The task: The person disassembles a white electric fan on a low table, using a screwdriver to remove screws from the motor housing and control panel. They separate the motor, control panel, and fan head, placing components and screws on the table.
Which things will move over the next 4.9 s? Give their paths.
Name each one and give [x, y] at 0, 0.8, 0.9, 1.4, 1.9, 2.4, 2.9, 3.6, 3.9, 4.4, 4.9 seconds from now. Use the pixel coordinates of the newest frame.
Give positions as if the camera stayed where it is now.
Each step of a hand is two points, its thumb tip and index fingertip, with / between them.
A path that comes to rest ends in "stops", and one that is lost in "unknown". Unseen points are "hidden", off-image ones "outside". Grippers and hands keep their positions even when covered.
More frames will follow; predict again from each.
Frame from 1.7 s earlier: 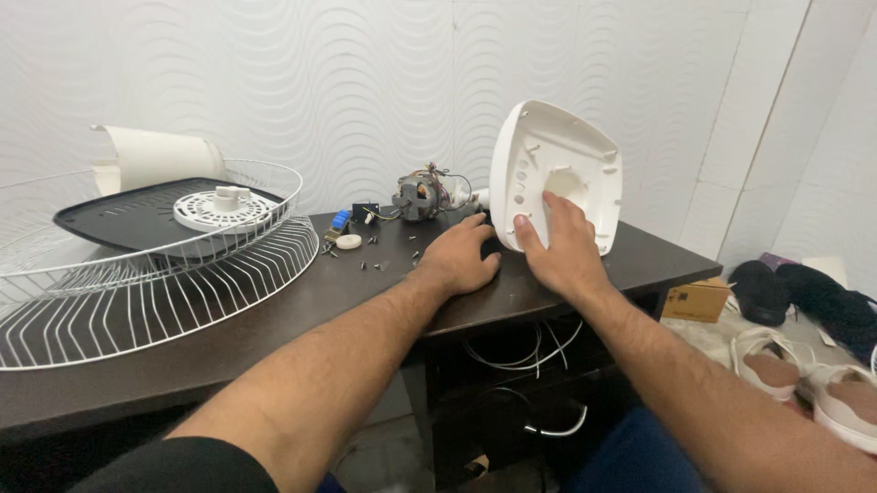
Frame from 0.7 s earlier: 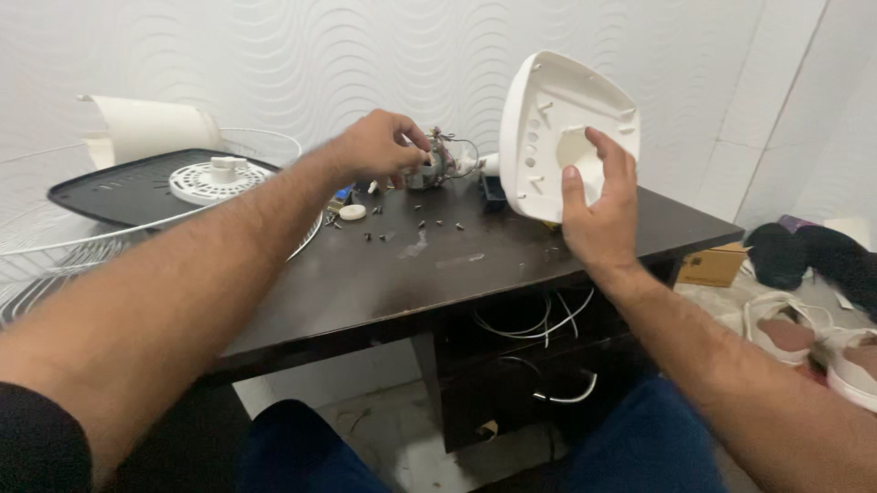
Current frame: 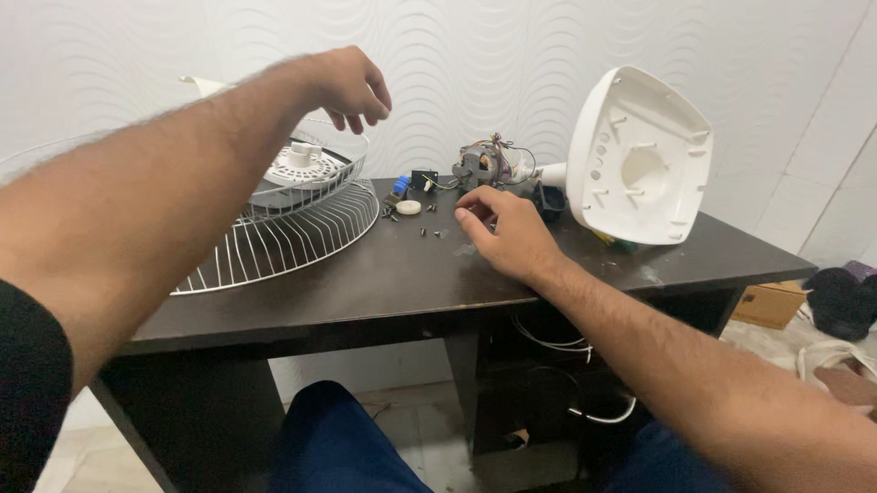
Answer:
white plastic fan base: [640, 157] [640, 157] [640, 157] [640, 157] [640, 157] [625, 146] [618, 149] [612, 157] [610, 159] [606, 165] [596, 170]
black switch block with blue buttons: [397, 192] [407, 157] [409, 152] [416, 125] [592, 80] [647, 145] [584, 149] [568, 159] [561, 161] [559, 167] [557, 171]
left hand: [377, 115]/[381, 111] [406, 179]/[407, 169] [409, 182]/[408, 171] [417, 145]/[412, 133] [549, 102]/[542, 88] [562, 162]/[552, 130] [542, 160]/[539, 135] [569, 159]/[533, 140] [559, 169]/[531, 136] [568, 168]/[534, 139] [563, 157]/[527, 150]
right hand: [460, 218]/[463, 209] [464, 211]/[467, 207] [464, 211]/[468, 207] [463, 209]/[466, 206] [594, 78]/[585, 89] [648, 122]/[639, 156] [572, 139]/[594, 172] [567, 143]/[580, 180] [578, 139]/[575, 174] [567, 160]/[570, 178] [610, 115]/[610, 119]

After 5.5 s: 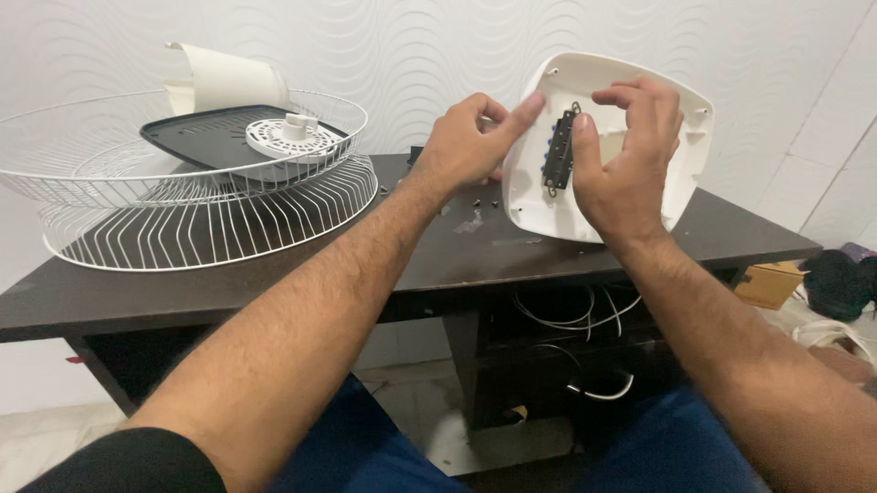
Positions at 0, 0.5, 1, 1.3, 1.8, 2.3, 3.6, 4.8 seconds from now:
left hand: [531, 104]/[502, 129] [414, 147]/[411, 150] [400, 148]/[404, 161] [436, 160]/[429, 182] [405, 144]/[405, 161] [394, 176]/[382, 170] [306, 102]/[285, 100] [300, 143]/[252, 110]
right hand: [581, 125]/[597, 101] [418, 212]/[411, 194] [404, 208]/[401, 182] [419, 215]/[402, 195] [415, 192]/[415, 186] [429, 186]/[449, 133] [407, 200]/[415, 199] [408, 196]/[416, 197]

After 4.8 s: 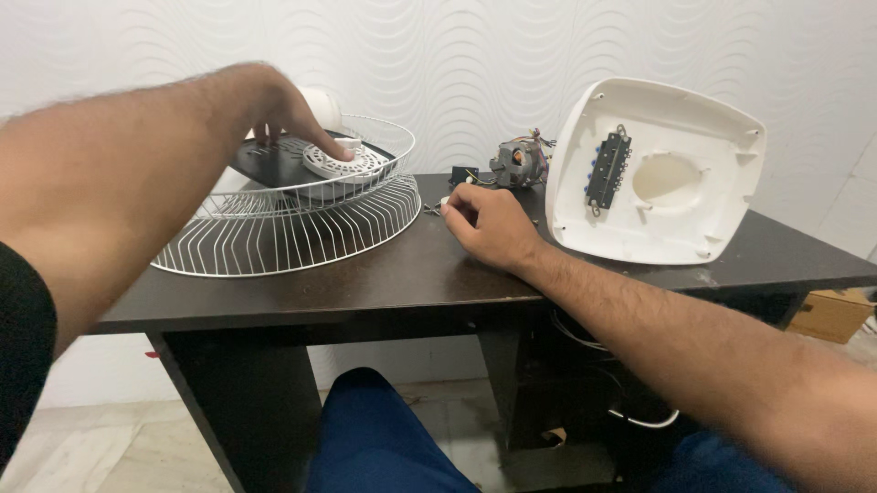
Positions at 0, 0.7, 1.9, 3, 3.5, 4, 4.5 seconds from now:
small metal screw: hidden hidden hidden hidden [480, 205] [485, 165] [526, 156]
left hand: [346, 158]/[304, 128] [281, 122]/[254, 113] [292, 127]/[271, 113] [477, 196]/[476, 192] [474, 211]/[478, 212] [482, 160]/[483, 170] [524, 151]/[514, 168]
right hand: [445, 210]/[453, 210] [444, 210]/[451, 212] [444, 211]/[450, 210] [458, 249]/[465, 247] [460, 241]/[466, 241] [486, 205]/[485, 208] [532, 159]/[529, 155]

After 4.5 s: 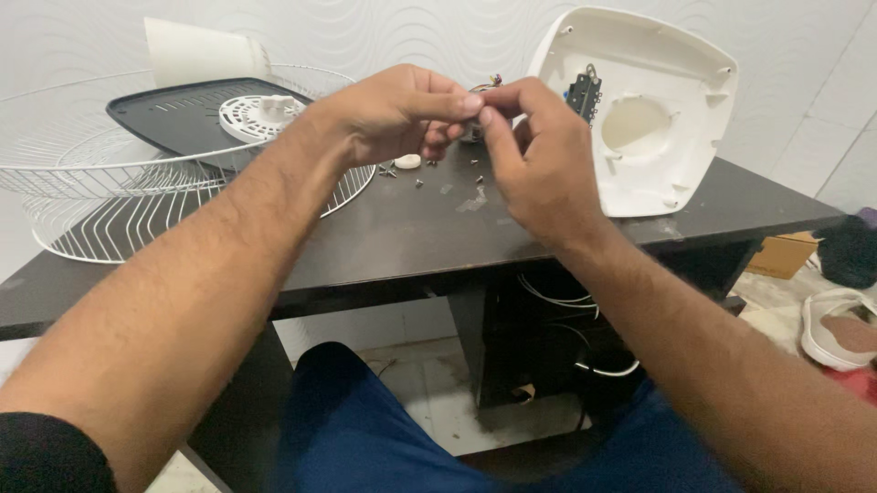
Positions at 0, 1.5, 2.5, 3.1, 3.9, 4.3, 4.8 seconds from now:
white plastic fan base: [630, 112] [609, 115] [604, 117] [601, 118] [600, 116] [604, 117] [617, 103]
black switch block with blue buttons: [584, 99] [566, 119] [561, 123] [559, 123] [557, 124] [563, 123] [585, 110]
small metal screw: [481, 108] [581, 71] [578, 73] [578, 71] [579, 74] [586, 71] [608, 61]
left hand: [479, 103]/[470, 123] [577, 108]/[535, 80] [574, 112]/[534, 81] [573, 111]/[535, 80] [576, 108]/[539, 78] [585, 109]/[543, 73] [621, 76]/[570, 69]
right hand: [488, 111]/[484, 106] [589, 72]/[603, 67] [584, 71]/[592, 83] [583, 67]/[589, 80] [583, 71]/[602, 90] [589, 66]/[606, 90] [648, 47]/[644, 85]

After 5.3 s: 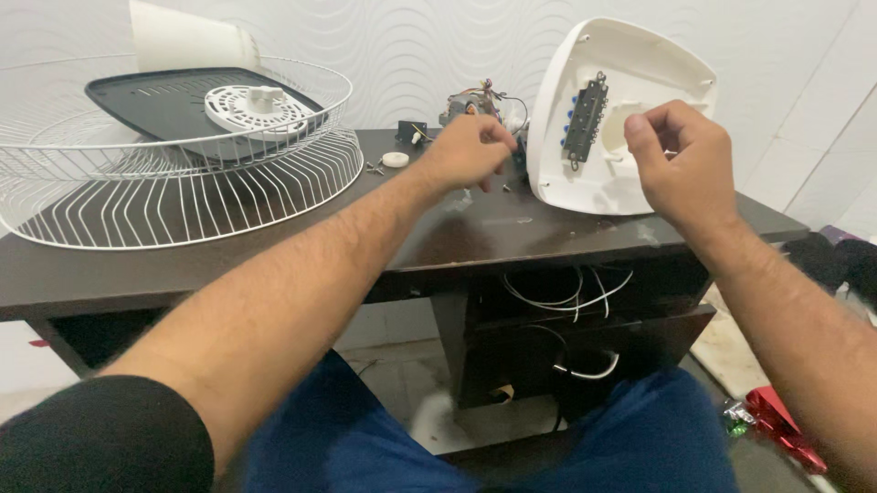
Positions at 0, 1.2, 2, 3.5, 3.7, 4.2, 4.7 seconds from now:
white plastic fan base: [619, 116] [619, 116] [619, 116] [619, 116] [645, 111] [635, 114] [629, 116]
black switch block with blue buttons: [584, 120] [584, 120] [584, 120] [584, 120] [621, 116] [605, 114] [602, 116]
yellow-handled screwdriver: hidden [587, 184] hidden [655, 127] [693, 106] [713, 78] [708, 69]
green-handled screwdriver: hidden [601, 202] [615, 194] [542, 189] stops
left hand: [500, 149]/[507, 149] [517, 184]/[517, 180] [626, 211]/[605, 180] [631, 88]/[589, 74] [623, 88]/[584, 21] [581, 76]/[574, 5] [587, 81]/[607, 16]
right hand: [635, 119]/[636, 133] [613, 200]/[620, 191] [635, 197]/[641, 186] [627, 129]/[645, 99] [677, 99]/[677, 86] [708, 69]/[743, 55] [715, 52]/[719, 52]

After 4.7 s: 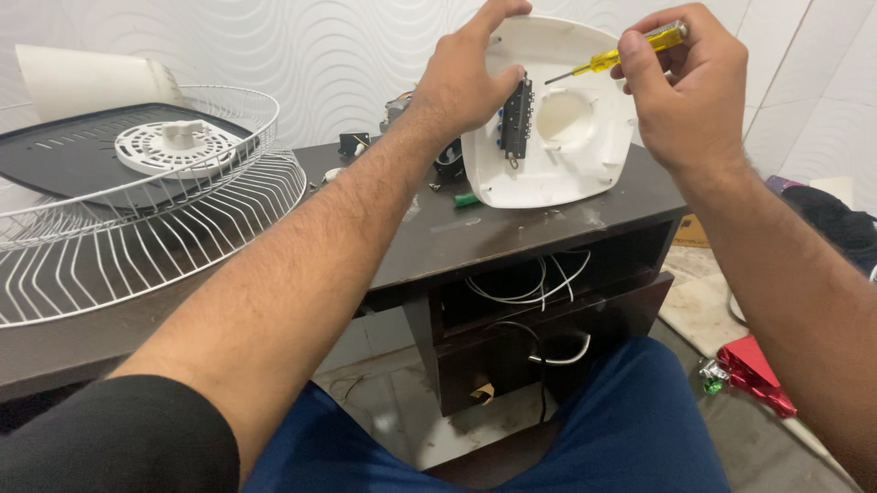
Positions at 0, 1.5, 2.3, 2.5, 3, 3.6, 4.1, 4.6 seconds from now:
yellow-handled screwdriver: [623, 53] [603, 47] [591, 52] [590, 48] [581, 49] [579, 46] [580, 59] [569, 63]
left hand: [516, 75]/[524, 8] [510, 83]/[519, 14] [509, 85]/[517, 15] [509, 85]/[517, 14] [505, 88]/[515, 19] [504, 89]/[513, 20] [502, 89]/[510, 19] [498, 94]/[505, 26]
right hand: [627, 35]/[632, 35] [607, 42]/[611, 37] [600, 49]/[618, 29] [596, 41]/[618, 37] [576, 40]/[602, 29] [580, 34]/[608, 23] [578, 56]/[602, 42] [572, 60]/[601, 51]

